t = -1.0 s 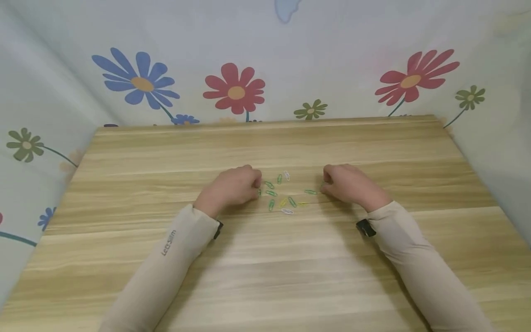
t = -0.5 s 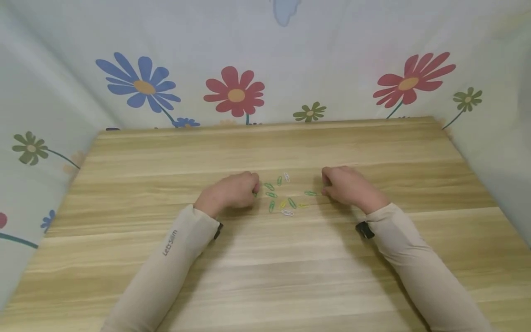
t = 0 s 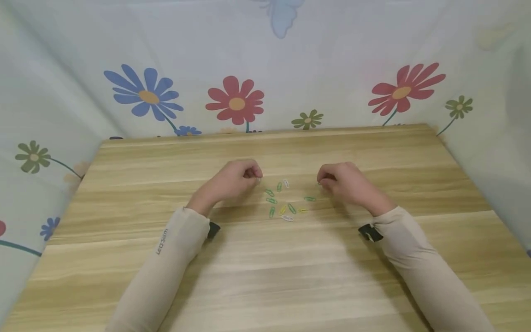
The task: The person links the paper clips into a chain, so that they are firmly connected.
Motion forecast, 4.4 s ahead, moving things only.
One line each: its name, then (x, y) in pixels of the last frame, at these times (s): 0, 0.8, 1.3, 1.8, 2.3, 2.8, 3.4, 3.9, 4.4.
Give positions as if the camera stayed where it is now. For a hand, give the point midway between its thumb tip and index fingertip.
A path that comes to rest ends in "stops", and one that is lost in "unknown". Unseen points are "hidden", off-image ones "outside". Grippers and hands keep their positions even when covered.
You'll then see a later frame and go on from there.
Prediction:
green paper clip: (260, 180) (272, 158) (276, 163) (278, 174) hidden hidden hidden hidden hidden
green paper clip: (320, 184) (279, 166) (284, 159) (284, 167) (283, 168) (267, 153) (261, 145) stops
left hand: (255, 180) (266, 159) (270, 160) (276, 175) (275, 177) (259, 161) (252, 155) stops
right hand: (314, 183) (279, 168) (285, 159) (284, 166) (284, 168) (287, 166) (281, 184) (289, 187) (294, 186)

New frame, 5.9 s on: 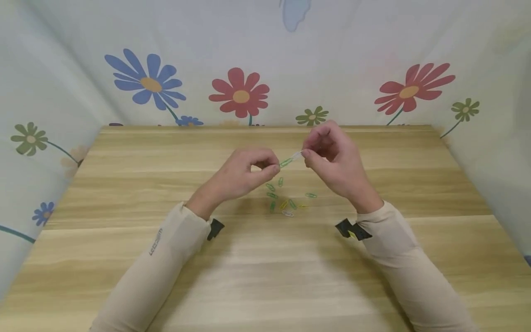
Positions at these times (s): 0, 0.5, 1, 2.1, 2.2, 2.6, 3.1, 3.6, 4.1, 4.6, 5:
green paper clip: (285, 162) (281, 173) hidden hidden hidden hidden hidden hidden hidden hidden hidden
white paper clip: (296, 156) (286, 165) (287, 163) (268, 150) (269, 152) (273, 159) (285, 176) (283, 171) (290, 183) (292, 183) hidden
yellow paper clip: (303, 206) (303, 206) (303, 206) (301, 206) (300, 206) (300, 199) (298, 169) (294, 172) (299, 175) (297, 180) (295, 179)
left hand: (273, 170) (283, 171) (275, 175) (259, 163) (260, 164) (259, 170) (264, 183) (262, 179) (283, 191) (292, 192) (282, 192)
right hand: (299, 149) (288, 159) (291, 159) (298, 205) (299, 206) (297, 196) (296, 174) (294, 174) (299, 171) (295, 176) (296, 175)

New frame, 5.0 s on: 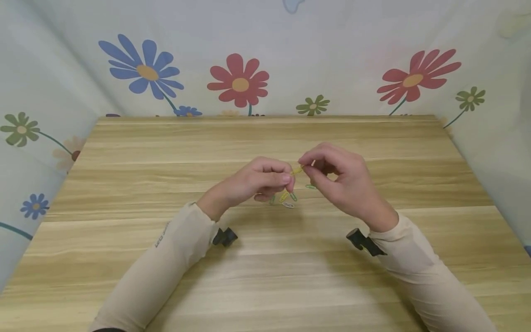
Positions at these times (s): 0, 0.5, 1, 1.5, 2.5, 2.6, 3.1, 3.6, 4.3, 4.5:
yellow paper clip: (297, 171) (287, 161) (285, 156) (285, 159) (286, 161) (287, 163) (292, 172) (293, 171) (289, 164) (291, 167)
green paper clip: (311, 186) (311, 186) (309, 187) (309, 190) (308, 181) (308, 176) (304, 170) (297, 171) (299, 164) (301, 162)
left hand: (283, 183) (279, 171) (275, 168) (276, 170) (274, 174) (275, 175) (279, 184) (284, 182) (278, 174) (280, 178)
right hand: (297, 166) (309, 180) (309, 187) (312, 191) (311, 183) (312, 178) (303, 170) (294, 171) (295, 172) (299, 169)

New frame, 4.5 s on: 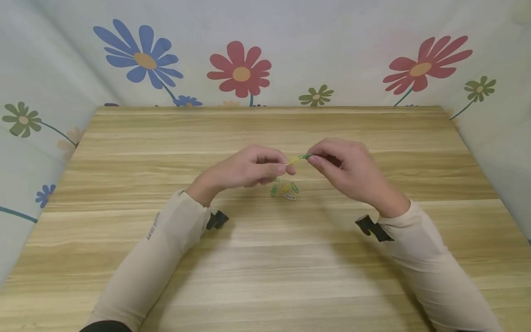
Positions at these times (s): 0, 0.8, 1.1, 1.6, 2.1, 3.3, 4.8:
yellow paper clip: (293, 160) hidden hidden hidden hidden hidden (290, 181)
green paper clip: (304, 157) (292, 163) (281, 142) (277, 136) (279, 137) (291, 158) (293, 171)
green paper clip: (295, 187) (295, 187) (295, 187) (295, 187) (294, 185) (296, 161) (297, 163)
left hand: (282, 172) (275, 168) (267, 155) (266, 147) (267, 149) (279, 164) (293, 177)
right hand: (302, 162) (297, 170) (293, 170) (288, 183) (288, 185) (296, 159) (302, 162)

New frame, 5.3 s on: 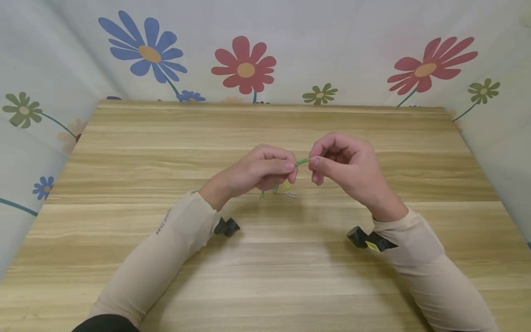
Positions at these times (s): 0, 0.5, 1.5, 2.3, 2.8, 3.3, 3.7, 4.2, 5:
green paper clip: (262, 195) (244, 182) (239, 175) (245, 177) hidden hidden hidden hidden (259, 196)
green paper clip: (302, 161) (281, 134) (278, 127) (290, 139) (296, 150) (299, 153) (301, 154) (301, 163) hidden
white paper clip: (291, 194) (291, 194) (289, 193) (296, 161) (305, 150) (308, 147) (313, 147) (309, 152) (295, 144)
left hand: (285, 173) (271, 148) (270, 143) (281, 151) (285, 163) (287, 166) (289, 167) (298, 171) (281, 159)
right hand: (306, 160) (294, 163) (287, 194) (288, 165) (299, 154) (303, 150) (311, 147) (309, 151) (303, 153)

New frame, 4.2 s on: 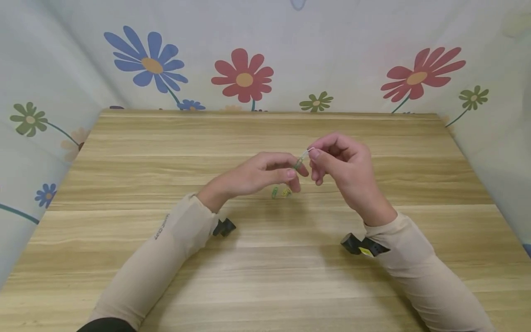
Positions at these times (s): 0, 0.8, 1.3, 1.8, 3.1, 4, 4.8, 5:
green paper clip: hidden (256, 199) (239, 193) (237, 190) (240, 189) hidden hidden hidden
white paper clip: (304, 156) (290, 149) (278, 139) (278, 140) (284, 144) (294, 154) stops
yellow paper clip: (286, 193) (286, 193) (286, 193) (286, 193) (290, 177) (302, 157) (308, 153) (310, 149)
left hand: (295, 175) (278, 163) (265, 152) (266, 153) (272, 156) (284, 164) stops
right hand: (305, 155) (298, 157) (285, 174) (283, 189) (287, 176) (305, 150) (312, 148) (317, 144)

